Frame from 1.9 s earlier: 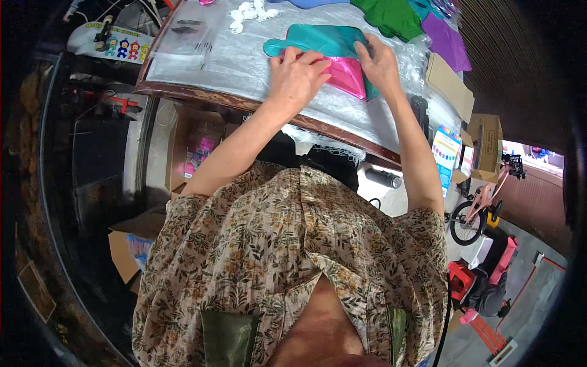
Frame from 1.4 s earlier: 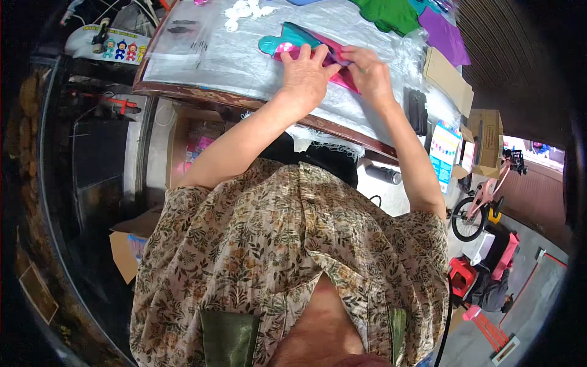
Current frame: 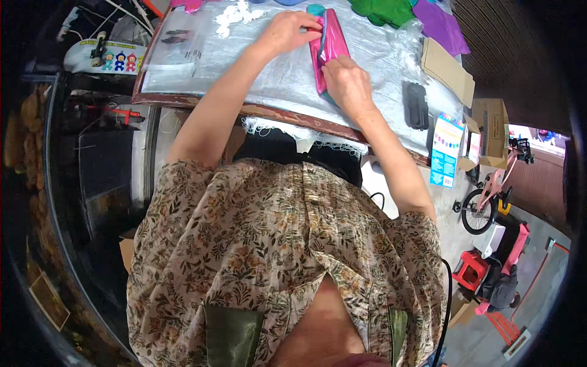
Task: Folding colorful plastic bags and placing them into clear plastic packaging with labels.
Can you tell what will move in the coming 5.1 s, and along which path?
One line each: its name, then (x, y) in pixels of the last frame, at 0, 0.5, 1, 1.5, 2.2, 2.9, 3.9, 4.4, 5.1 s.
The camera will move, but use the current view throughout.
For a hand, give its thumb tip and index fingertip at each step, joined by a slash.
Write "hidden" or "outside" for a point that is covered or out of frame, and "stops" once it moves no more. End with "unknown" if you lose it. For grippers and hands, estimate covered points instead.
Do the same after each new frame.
pink and teal foil bag bundle: (330, 50) (332, 52) (331, 51) (333, 51) (337, 61) (337, 60) (342, 60) (343, 60) (333, 62)
left hand: (317, 34)/(319, 26) (326, 35)/(330, 24) (328, 32)/(331, 22) (329, 62)/(331, 54) (329, 81)/(341, 74) (336, 68)/(338, 55) (343, 81)/(341, 62) (342, 82)/(343, 62) (314, 61)/(325, 59)
right hand: (325, 72)/(329, 69) (321, 74)/(324, 68) (323, 79)/(322, 67) (336, 68)/(336, 67) (346, 32)/(367, 42) (345, 68)/(367, 81) (339, 30)/(366, 40) (351, 18)/(359, 25) (365, 72)/(350, 60)

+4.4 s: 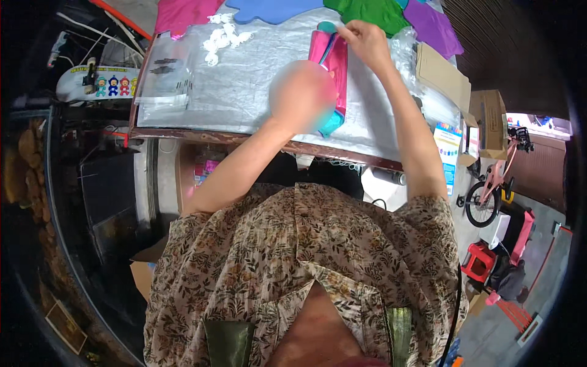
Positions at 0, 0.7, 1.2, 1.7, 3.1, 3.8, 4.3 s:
pink and teal foil bag bundle: (332, 73) (322, 77) (320, 75) (323, 55) (321, 62) (317, 80) (314, 90)
left hand: (332, 97)/(331, 76) (303, 79)/(314, 76) (296, 77)/(304, 75) (303, 80)/(303, 71) (316, 40)/(321, 48) (308, 57)/(314, 59) (304, 66)/(315, 65)
right hand: (337, 29)/(346, 35) (355, 83)/(339, 73) (353, 83)/(337, 73) (343, 78)/(342, 71) (338, 85)/(338, 90) (335, 105)/(338, 107) (339, 87)/(340, 78)

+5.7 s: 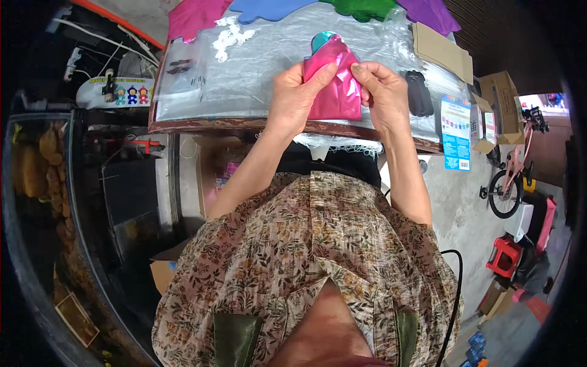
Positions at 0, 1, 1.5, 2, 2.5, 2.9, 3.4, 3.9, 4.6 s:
pink and teal foil bag bundle: (334, 83) (340, 77) (334, 81) (339, 70) (343, 54) (332, 70) stops
left hand: (328, 65)/(334, 66) (313, 60)/(315, 56) (315, 67)/(317, 56) (321, 59)/(322, 53) (324, 57)/(322, 51) (320, 92)/(315, 88) (320, 88)/(314, 80) (322, 88)/(313, 85) (322, 81)/(308, 85)
right hand: (354, 69)/(354, 67) (364, 69)/(361, 62) (357, 71)/(353, 67) (361, 58)/(358, 56) (366, 54)/(363, 47) (355, 89)/(354, 83) (352, 83)/(355, 82) stops

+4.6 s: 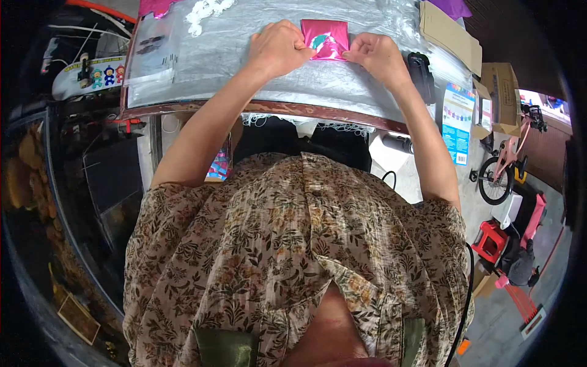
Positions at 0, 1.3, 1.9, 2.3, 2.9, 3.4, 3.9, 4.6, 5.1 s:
pink and teal foil bag bundle: (325, 40) (324, 40) (329, 51) (326, 52) (339, 59) (350, 72) (418, 86) (462, 123) (460, 111)
cardboard backing card with blue label: (450, 39) (450, 39) (450, 39) (450, 39) (450, 39) (450, 39) (450, 39) (439, 31) (444, 16)
left hand: (312, 54)/(296, 57) (294, 61)/(294, 59) (303, 43)/(304, 39) (295, 9)/(322, 16) (315, 21)/(324, 37) (354, 52)/(353, 48) (429, 45)/(420, 32) (428, 41)/(425, 6) outside
right hand: (347, 57)/(353, 56) (351, 69)/(334, 54) (351, 47)/(351, 39) (353, 41)/(352, 35) (366, 50)/(363, 43) (370, 62)/(368, 59) (437, 93)/(436, 92) (474, 136)/(474, 132) (472, 126)/(471, 120)

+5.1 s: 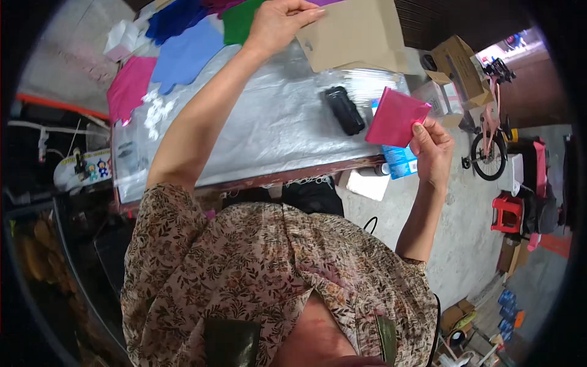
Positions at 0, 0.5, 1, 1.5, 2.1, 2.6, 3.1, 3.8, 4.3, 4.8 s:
pink and teal foil bag bundle: (397, 118) (263, 107) (252, 111) (258, 111) (252, 114) (253, 114) (255, 112) (249, 116) (246, 116) (254, 111)
cardboard backing card with blue label: (347, 35) (244, 114) (242, 118) (242, 118) (242, 118) (242, 118) (241, 118) (236, 120) (231, 124) (237, 120)
left hand: (318, 17)/(319, 13) (227, 96)/(227, 94) (248, 123)/(240, 95) (258, 129)/(249, 97) (259, 130)/(248, 97) unknown
right hand: (414, 126)/(412, 121) (280, 101)/(281, 103) (264, 103)/(270, 104) (264, 99)/(272, 105) (272, 127)/(258, 96) (274, 125)/(261, 97) (286, 103)/(275, 87) (272, 115)/(260, 95) (273, 112)/(262, 92) (273, 104)/(277, 105)

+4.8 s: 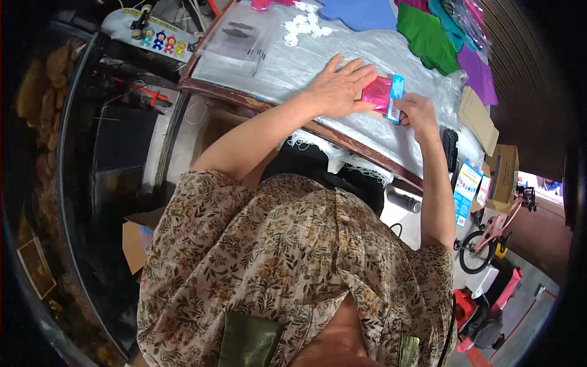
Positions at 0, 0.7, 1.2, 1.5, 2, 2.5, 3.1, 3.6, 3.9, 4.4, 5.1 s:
pink and teal foil bag bundle: (377, 95) (379, 97) (385, 98) (393, 104) (393, 113) (392, 123) (406, 123) (424, 133) (425, 128) (409, 128) (398, 116)
cardboard backing card with blue label: (369, 92) (371, 95) (372, 101) (380, 102) (387, 108) (380, 118) (391, 117) (410, 126) (416, 125) (403, 128) (396, 119)
small white plastic clip: hidden (299, 39) (372, 95) hidden hidden hidden hidden hidden hidden hidden hidden
clear plastic packaging bag: (235, 44) (235, 44) (235, 44) (235, 44) (235, 44) (235, 44) (238, 43) (243, 40) (337, 88) (341, 94) (338, 95)
left hand: (372, 109)/(374, 73) (291, 44)/(294, 37) (362, 93)/(361, 88) (379, 90)/(378, 68) (385, 117)/(379, 99) (366, 112)/(363, 106) (234, 44)/(229, 40) (240, 23)/(234, 17) (360, 84)/(355, 69) (362, 96)/(356, 81) (362, 94)/(355, 85)
right hand: (395, 102)/(396, 105) (398, 105)/(395, 106) (400, 112)/(395, 109) (406, 119)/(400, 113) (410, 128)/(408, 122) (406, 137)/(404, 127) (419, 138)/(417, 130) (433, 148)/(431, 139) (435, 149)/(434, 138) (421, 144)/(420, 138) (414, 123)/(414, 122)

